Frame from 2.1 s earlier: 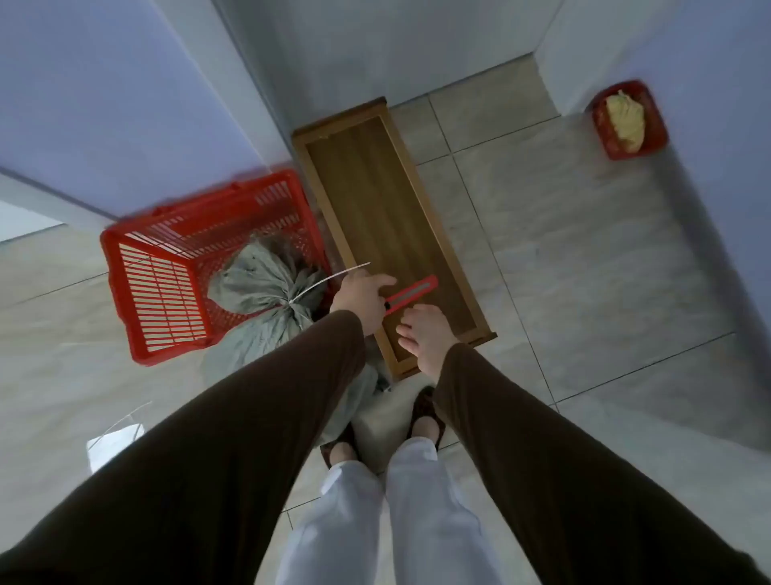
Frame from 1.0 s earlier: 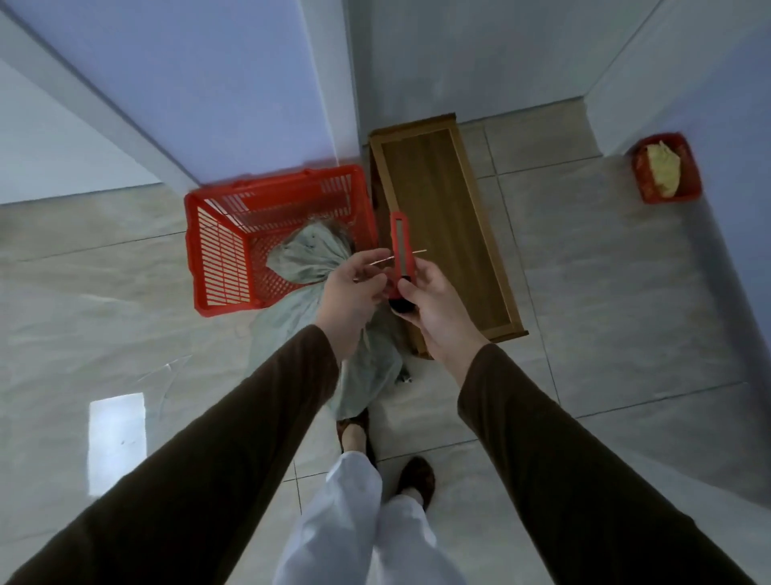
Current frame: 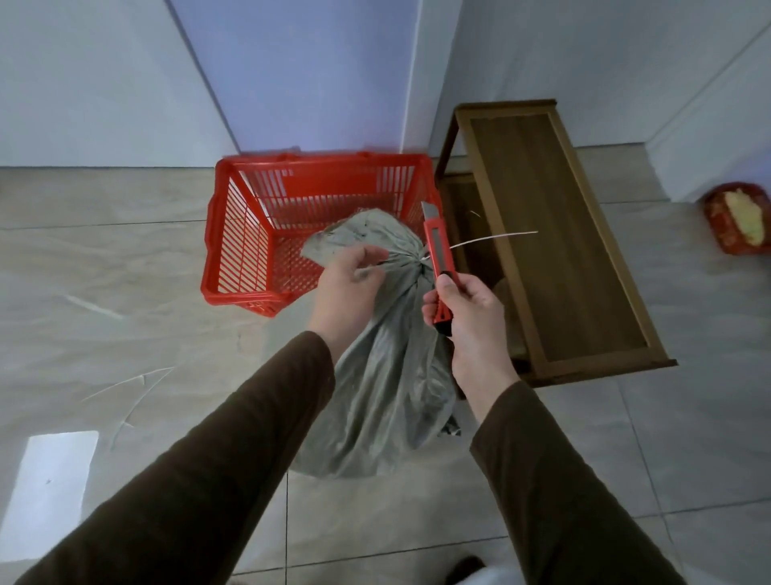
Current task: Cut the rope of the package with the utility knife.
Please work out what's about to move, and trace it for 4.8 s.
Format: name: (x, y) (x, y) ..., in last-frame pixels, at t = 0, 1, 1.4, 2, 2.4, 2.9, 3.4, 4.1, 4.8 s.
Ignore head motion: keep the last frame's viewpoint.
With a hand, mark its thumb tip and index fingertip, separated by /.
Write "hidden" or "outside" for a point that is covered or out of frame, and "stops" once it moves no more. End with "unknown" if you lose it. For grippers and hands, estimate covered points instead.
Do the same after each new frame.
red utility knife: (440, 263) (392, 260) (387, 251) (378, 255) (384, 249) (340, 296) (346, 294) (349, 295) (348, 287)
gray-green woven sack: (376, 350) (347, 329) (339, 334) (345, 352) (343, 356) (335, 358) stops
white zip tie: (472, 241) (377, 222) (345, 260) (343, 268) (331, 271) (298, 264) (300, 267) (315, 277) (317, 289)
left hand: (377, 271)/(385, 258) (337, 264)/(329, 240) (336, 269)/(310, 255) (353, 288)/(350, 247) (350, 284)/(340, 257) (317, 269)/(312, 249) (319, 269)/(315, 250) (329, 277)/(330, 255) (329, 273)/(332, 253)
right hand: (443, 281)/(435, 277) (385, 258)/(376, 255) (360, 258)/(363, 253) (352, 272)/(352, 266) (361, 263)/(364, 257) (338, 298)/(344, 312) (343, 294)/(348, 310) (340, 287)/(351, 303) (336, 290)/(344, 313)

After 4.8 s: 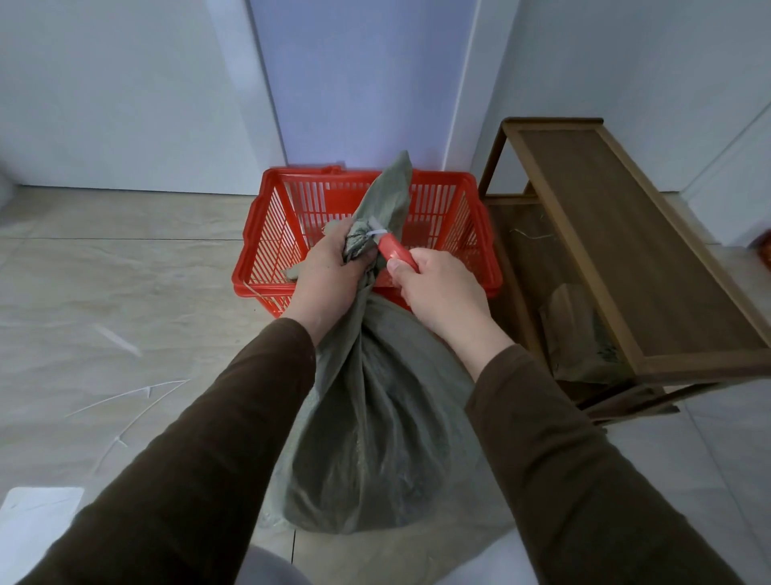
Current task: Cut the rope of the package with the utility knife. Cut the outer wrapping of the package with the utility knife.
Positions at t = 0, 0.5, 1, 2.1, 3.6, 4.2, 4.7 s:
red utility knife: (400, 257) (434, 236) (420, 252) (390, 235) outside outside hidden
gray-green woven sack: (371, 359) (369, 361) (369, 341) (359, 313) outside outside hidden
white zip tie: (375, 233) hidden hidden (151, 365) hidden hidden hidden
left hand: (379, 243)/(384, 223) (386, 255)/(378, 226) (364, 219)/(368, 179) (361, 174)/(364, 202) outside unknown
right hand: (387, 259)/(393, 289) (422, 234)/(415, 256) (386, 250)/(391, 243) (356, 248)/(361, 235) outside outside unknown

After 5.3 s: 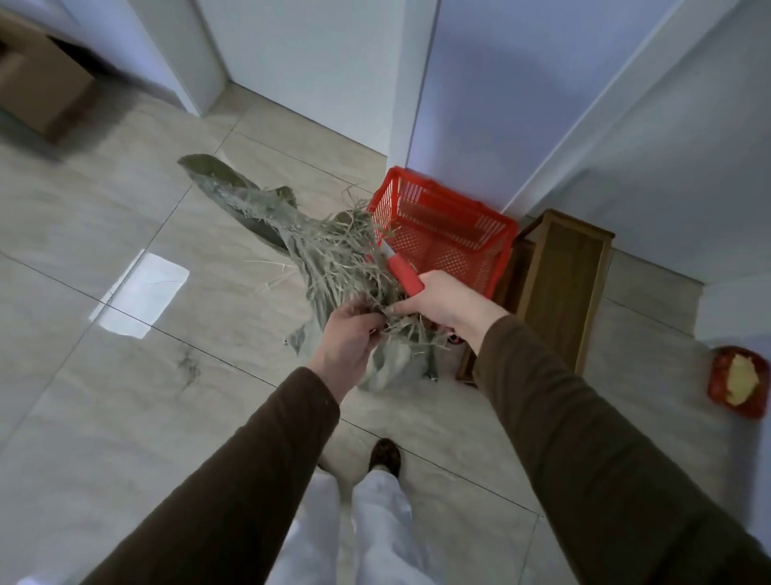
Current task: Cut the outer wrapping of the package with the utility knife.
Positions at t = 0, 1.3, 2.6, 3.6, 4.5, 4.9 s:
red utility knife: (407, 277) (416, 272) (430, 321) stops
gray-green woven sack: (337, 275) (345, 295) (356, 288) (360, 294) stops
left hand: (382, 329)/(390, 304) (344, 332)/(330, 325) (381, 313)/(386, 306) (392, 320)/(395, 313) (395, 331)/(403, 323) (394, 329)/(396, 319)
right hand: (384, 313)/(408, 306) (395, 289)/(413, 302) (436, 320)/(427, 316) (441, 319)/(431, 314) (423, 324)/(416, 326) (430, 322)/(426, 322)

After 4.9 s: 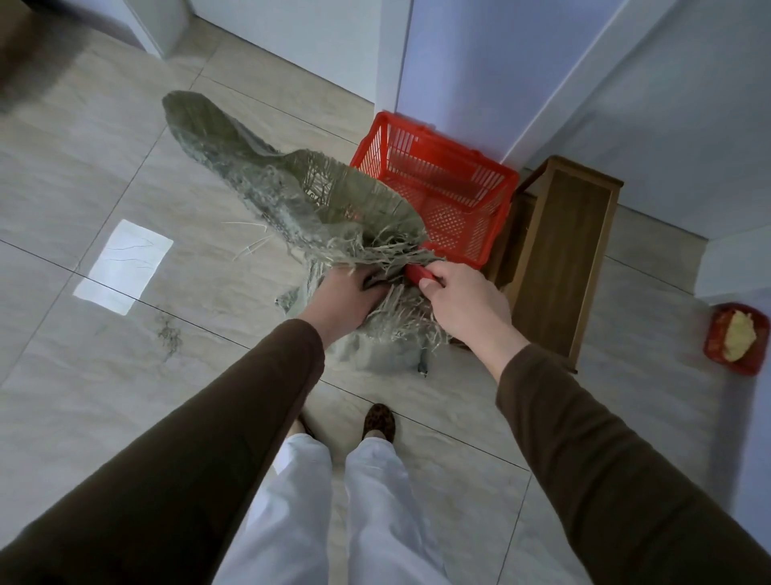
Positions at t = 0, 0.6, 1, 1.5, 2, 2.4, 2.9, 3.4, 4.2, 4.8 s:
red utility knife: (420, 276) (450, 255) (392, 222) (387, 250) (433, 239) (435, 237) (428, 185) (400, 199) (417, 202) (417, 205)
gray-green woven sack: (343, 247) (343, 253) (328, 242) (320, 260) (335, 280) (346, 280) (341, 276) (338, 266) (354, 298) (364, 304)
left hand: (382, 284)/(384, 274) (342, 286)/(339, 284) (336, 289)/(354, 274) (329, 300)/(350, 288) (315, 317)/(324, 310) (306, 242)/(281, 263) (317, 271)/(320, 268) (307, 287)/(305, 289) (341, 287)/(351, 282) (350, 285)/(366, 287)
right hand: (423, 274)/(418, 276) (456, 255)/(459, 266) (349, 255)/(394, 219) (341, 266)/(366, 266) (408, 262)/(409, 264) (406, 241)/(409, 261) (370, 194)/(391, 197) (379, 212)/(385, 230) (401, 209)/(402, 230) (406, 215)/(406, 227)

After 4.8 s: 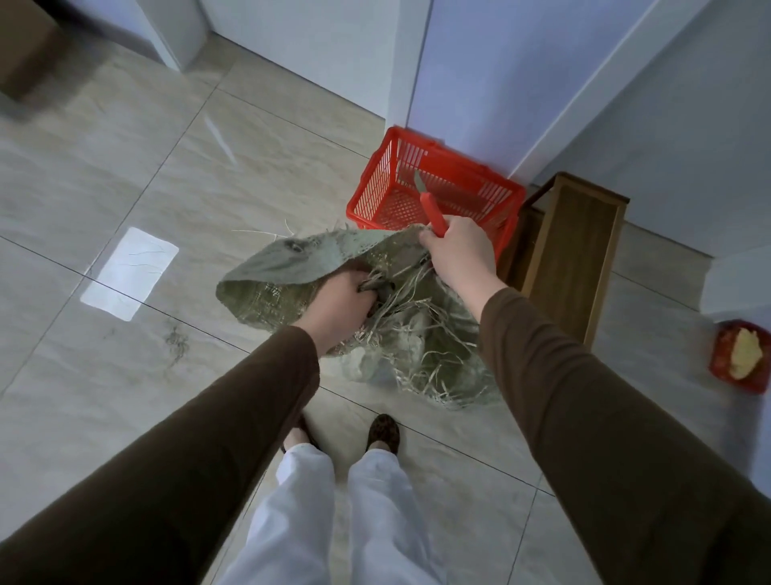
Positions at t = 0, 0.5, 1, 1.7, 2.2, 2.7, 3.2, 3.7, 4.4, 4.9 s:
red utility knife: (434, 216) (413, 227) (407, 296) (406, 278) (444, 299) (407, 235) (425, 220) (438, 239) (424, 278) (424, 298)
gray-green woven sack: (379, 311) (376, 330) (368, 332) (376, 336) (378, 331) (376, 323) (370, 321) (386, 333) (393, 334) (394, 327)
left hand: (367, 292)/(382, 295) (374, 271)/(377, 271) (369, 271)/(373, 285) (385, 282)/(387, 283) (372, 291)/(374, 293) (375, 300)/(375, 271) (356, 265)/(290, 221) (393, 250)/(393, 251) (382, 234)/(396, 243) (413, 207)/(401, 231)
right hand: (423, 226)/(422, 237) (400, 232)/(413, 234) (409, 292)/(402, 285) (398, 277)/(399, 278) (448, 307)/(448, 311) (382, 282)/(397, 205) (398, 220)/(397, 217) (407, 219)/(408, 238) (423, 279)/(432, 281) (424, 297)/(410, 292)

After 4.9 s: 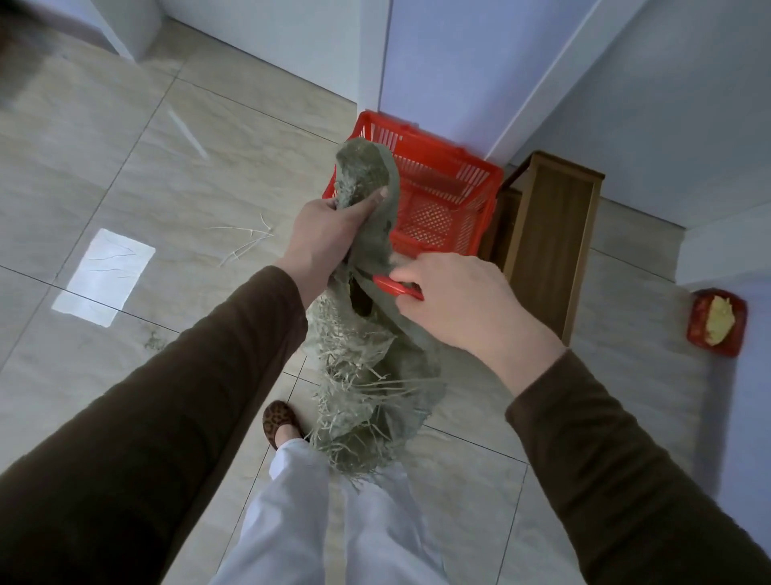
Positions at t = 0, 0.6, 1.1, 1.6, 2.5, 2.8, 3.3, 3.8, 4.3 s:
red utility knife: (400, 288) (370, 272) (422, 256) (406, 251) (438, 265) (453, 245) (445, 280) (462, 302) (527, 172)
gray-green woven sack: (371, 320) (384, 333) (382, 328) (384, 327) (396, 339) (377, 340) (375, 309) (381, 284) (433, 241)
left hand: (383, 194)/(373, 220) (381, 205)/(395, 227) (364, 196)/(384, 212) (366, 194)/(389, 207) (387, 256)/(388, 264) (364, 254)/(379, 265) (355, 287)/(370, 263) (354, 228)/(362, 227) (427, 290)/(417, 284)
right hand: (399, 288)/(385, 283) (368, 282)/(372, 290) (427, 256)/(422, 257) (420, 254)/(417, 254) (427, 244)/(420, 263) (436, 255)/(444, 265) (418, 257)/(424, 263) (412, 318)/(453, 258) (483, 145)/(489, 148)

